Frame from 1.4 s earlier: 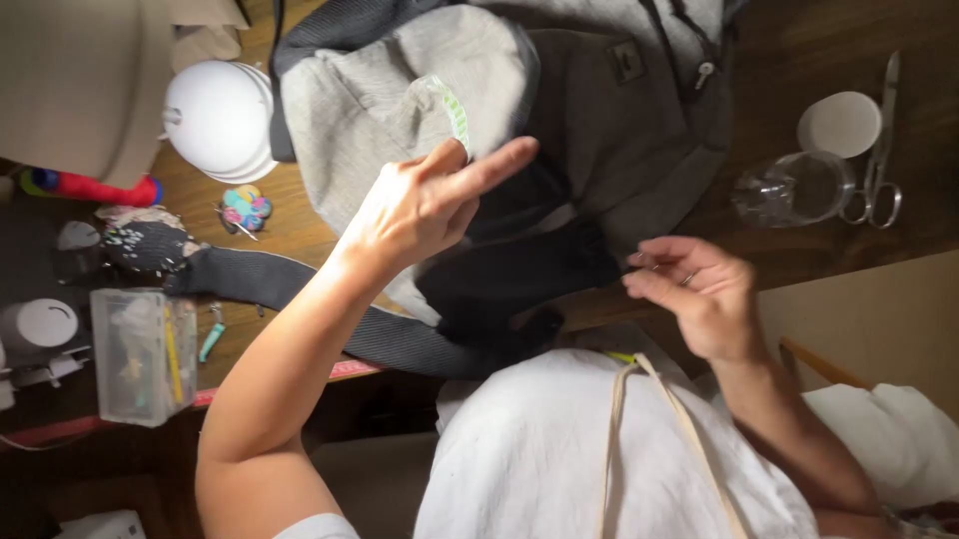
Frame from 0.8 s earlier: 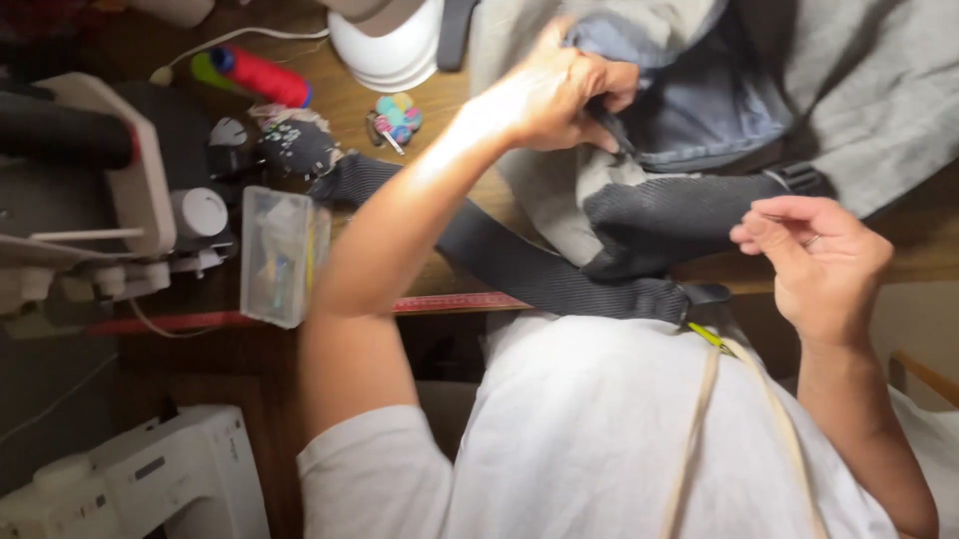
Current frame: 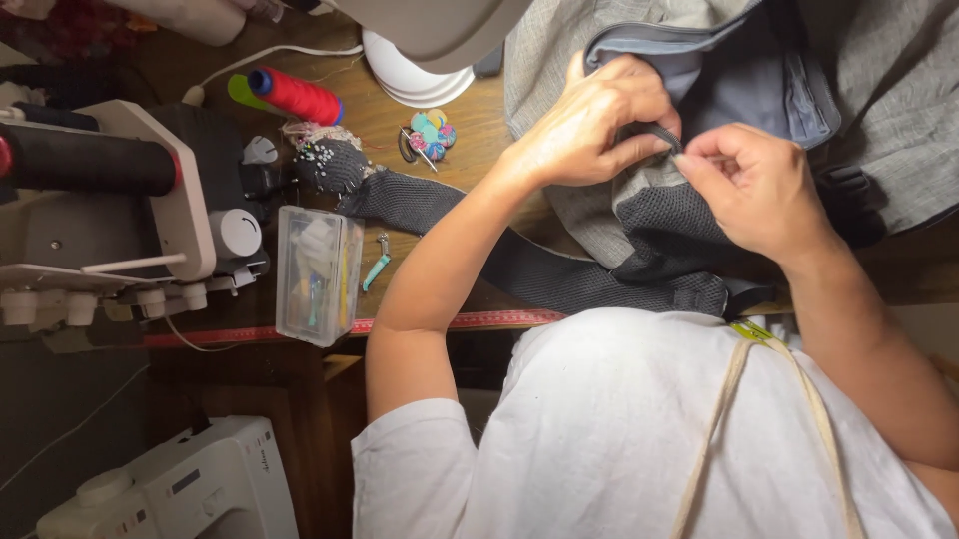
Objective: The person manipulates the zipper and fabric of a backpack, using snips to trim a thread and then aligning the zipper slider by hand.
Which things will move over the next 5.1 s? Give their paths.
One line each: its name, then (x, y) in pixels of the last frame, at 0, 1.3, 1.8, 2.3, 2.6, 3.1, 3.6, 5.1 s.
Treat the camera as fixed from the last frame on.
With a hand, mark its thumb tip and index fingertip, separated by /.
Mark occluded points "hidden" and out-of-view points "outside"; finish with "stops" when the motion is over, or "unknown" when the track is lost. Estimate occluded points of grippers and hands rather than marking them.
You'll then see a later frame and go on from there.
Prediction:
gray backpack: (727, 112) (726, 107) (706, 103) (705, 91) (709, 95) (706, 92) (702, 88) (695, 76)
metal zipper slider: (685, 154) (689, 147) (678, 146) (681, 134) (671, 134) (683, 133) (684, 128) (660, 145)
left hand: (669, 147)/(672, 136) (663, 126)/(666, 131) (655, 125)/(659, 126) (651, 123)/(654, 129) (653, 120)/(657, 123) (663, 117)/(664, 120) (674, 117)/(665, 121) (654, 127)/(656, 126)
right hand: (683, 158)/(689, 163) (692, 148)/(688, 137) (687, 147)/(689, 139) (691, 130)/(687, 131) (680, 135)/(683, 144) (683, 127)/(700, 129) (690, 115)/(700, 124) (662, 161)/(674, 144)

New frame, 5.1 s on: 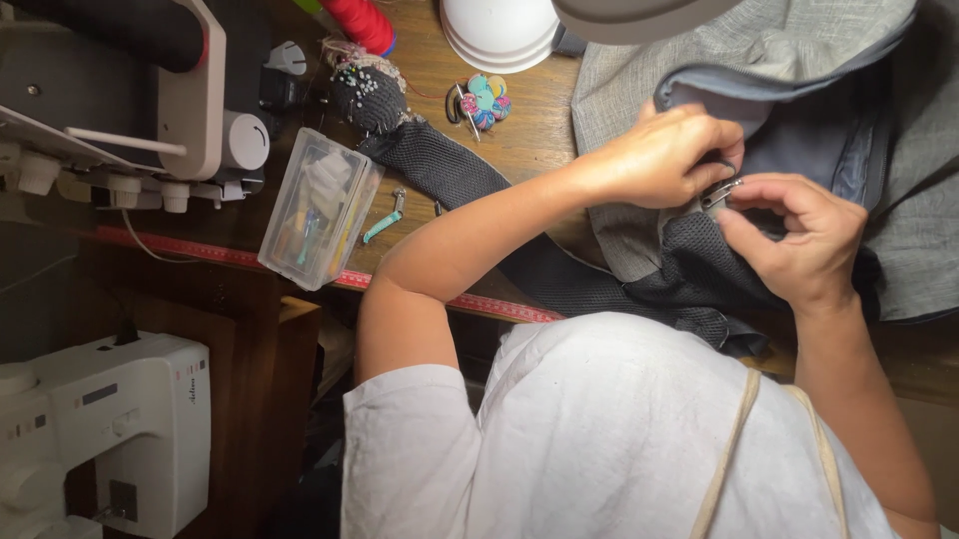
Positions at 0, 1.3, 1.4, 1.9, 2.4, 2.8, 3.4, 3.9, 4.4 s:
gray backpack: (779, 135) (786, 137) (786, 140) (778, 132) (773, 137) (781, 138) (791, 156) (790, 176) (793, 181)
metal zipper slider: (722, 190) (726, 185) (731, 183) (778, 173) (797, 162) (778, 171) hidden hidden hidden
yellow-green thread snips: (761, 379) (761, 379) (761, 379) (761, 379) (761, 379) (761, 379) (761, 379) (813, 365) (869, 349)
left hand: (721, 171)/(723, 170) (720, 192)/(721, 179) (715, 188)/(717, 182) (717, 178)/(718, 180) (717, 181)/(716, 184) (717, 182)/(716, 182) (713, 191)/(716, 189) (712, 205)/(720, 197) (736, 198)/(719, 195)
right hand: (718, 207)/(737, 194) (730, 184)/(742, 179) (745, 179)/(743, 182) (760, 171)/(775, 160) (796, 154)/(798, 151) (778, 176)/(776, 177) (920, 285)/(912, 285) (738, 385)/(717, 380) (836, 383)/(841, 331)

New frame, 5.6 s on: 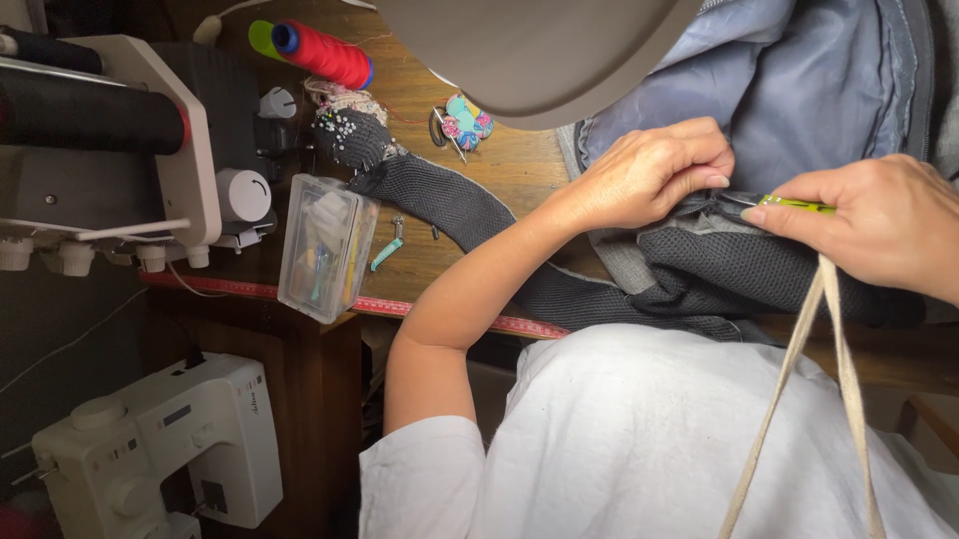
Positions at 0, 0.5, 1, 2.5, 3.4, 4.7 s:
gray backpack: (779, 135) (779, 139) (787, 147) (803, 173) (783, 140) (775, 137)
yellow-green thread snips: (779, 204) (767, 218) (788, 228) (832, 449) (832, 449) hidden
left hand: (724, 174)/(709, 182) (723, 175)/(708, 184) (716, 172)/(704, 181) (709, 214)/(728, 197) (724, 184)/(721, 181) (720, 179)/(720, 181)
right hand: (757, 214)/(766, 217) (744, 227)/(746, 237) (763, 237)/(775, 231) unknown

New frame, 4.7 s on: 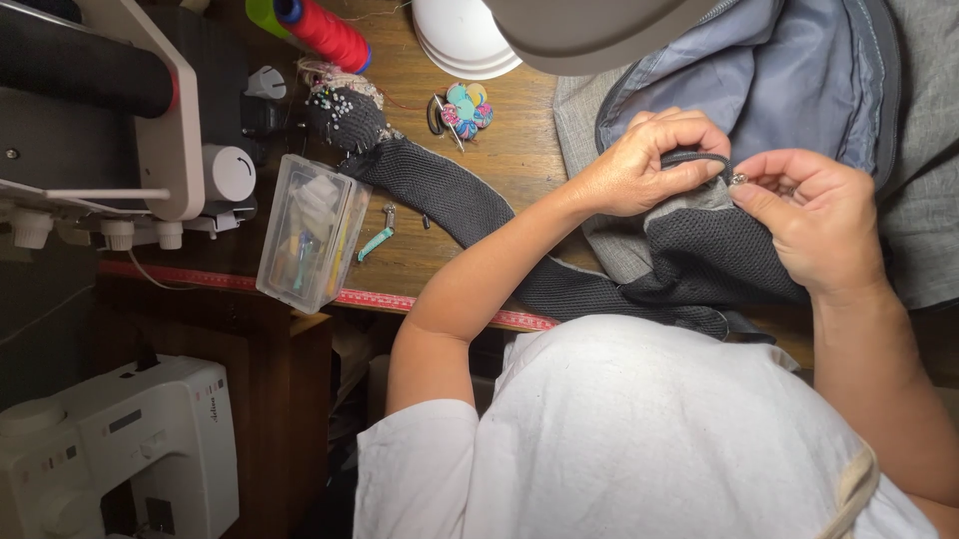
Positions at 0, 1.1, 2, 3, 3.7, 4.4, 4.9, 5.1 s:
metal zipper slider: (737, 178) (740, 166) (728, 187) (729, 181) (724, 179) (710, 187) (706, 191) (706, 195)
left hand: (720, 166)/(718, 170) (731, 179)/(731, 176) (711, 178)/(716, 175) (722, 175)/(720, 174) (708, 181)/(715, 174) (693, 194)/(700, 183) (693, 201)/(695, 189) (689, 204)/(702, 185)
right hand: (733, 184)/(740, 168) (744, 182)/(749, 161) (738, 190)/(741, 184) (738, 185)/(745, 184) (730, 185)/(736, 186) (718, 198)/(732, 206) (713, 203)/(710, 208) (714, 200)/(715, 213)

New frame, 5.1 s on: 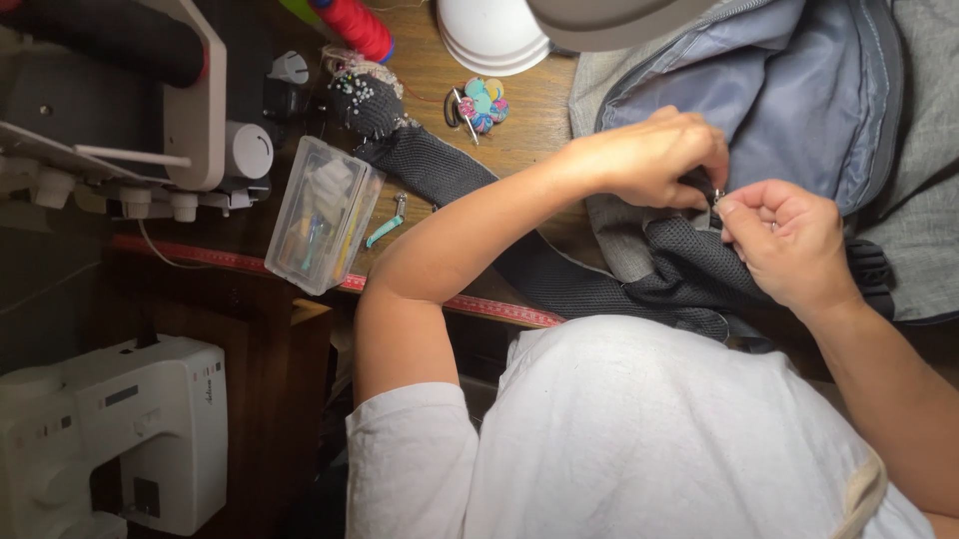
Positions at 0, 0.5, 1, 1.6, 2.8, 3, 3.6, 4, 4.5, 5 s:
gray backpack: (772, 132) (793, 126) (797, 118) (783, 112) (778, 132) (783, 132) (789, 134) (793, 137) (793, 141) (798, 145)
metal zipper slider: (716, 198) (751, 170) (737, 165) (721, 154) (724, 199) (725, 202) (735, 191) (742, 188) hidden hidden
left hand: (699, 206)/(712, 187) (738, 154)/(722, 155) (737, 156)/(719, 166) (708, 160)/(701, 167) (720, 205)/(726, 194) (722, 203)/(724, 196) (732, 198)/(742, 184) (744, 206)/(752, 185) (744, 194)/(744, 197) (750, 197)/(751, 201)
right hand: (723, 203)/(723, 215) (753, 174)/(761, 157) (778, 158)/(746, 164) (755, 161)/(721, 161) (731, 209)/(739, 200) (727, 226)/(729, 204) (764, 200)/(758, 195) (771, 201)/(769, 196) stops

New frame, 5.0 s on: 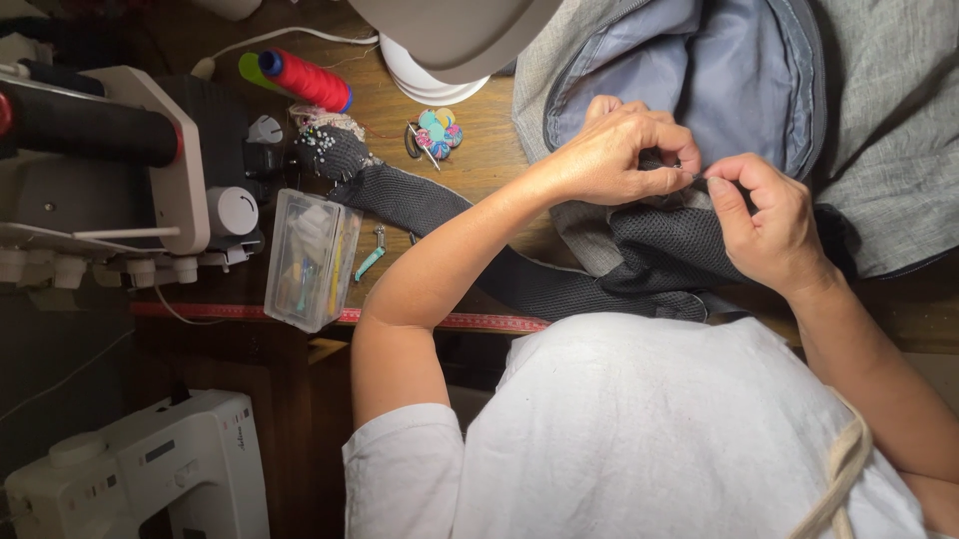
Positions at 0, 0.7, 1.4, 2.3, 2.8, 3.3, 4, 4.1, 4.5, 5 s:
gray backpack: (722, 123) (719, 127) (711, 124) (709, 118) (708, 121) (721, 121) (741, 122) (739, 119) (743, 130) (741, 130)
metal zipper slider: hidden (683, 181) (666, 183) (664, 177) (670, 172) (660, 185) (688, 172) (673, 175) (687, 180) hidden
left hand: (683, 180)/(686, 183) (678, 185)/(679, 182) (650, 180)/(662, 180) (656, 167)/(657, 169) (655, 171)/(660, 172) (644, 178)/(669, 183) (681, 181)/(687, 177) (689, 191)/(699, 171) (682, 174)/(682, 182) (695, 180)/(686, 184)
right hand: (717, 182)/(713, 180) (710, 188)/(703, 179) (675, 186)/(677, 179) (687, 167)/(671, 170) (686, 164)/(695, 163) (667, 197)/(664, 189) (715, 174)/(713, 178) (712, 173)/(711, 177) (713, 179)/(714, 182) (719, 181)/(721, 186)

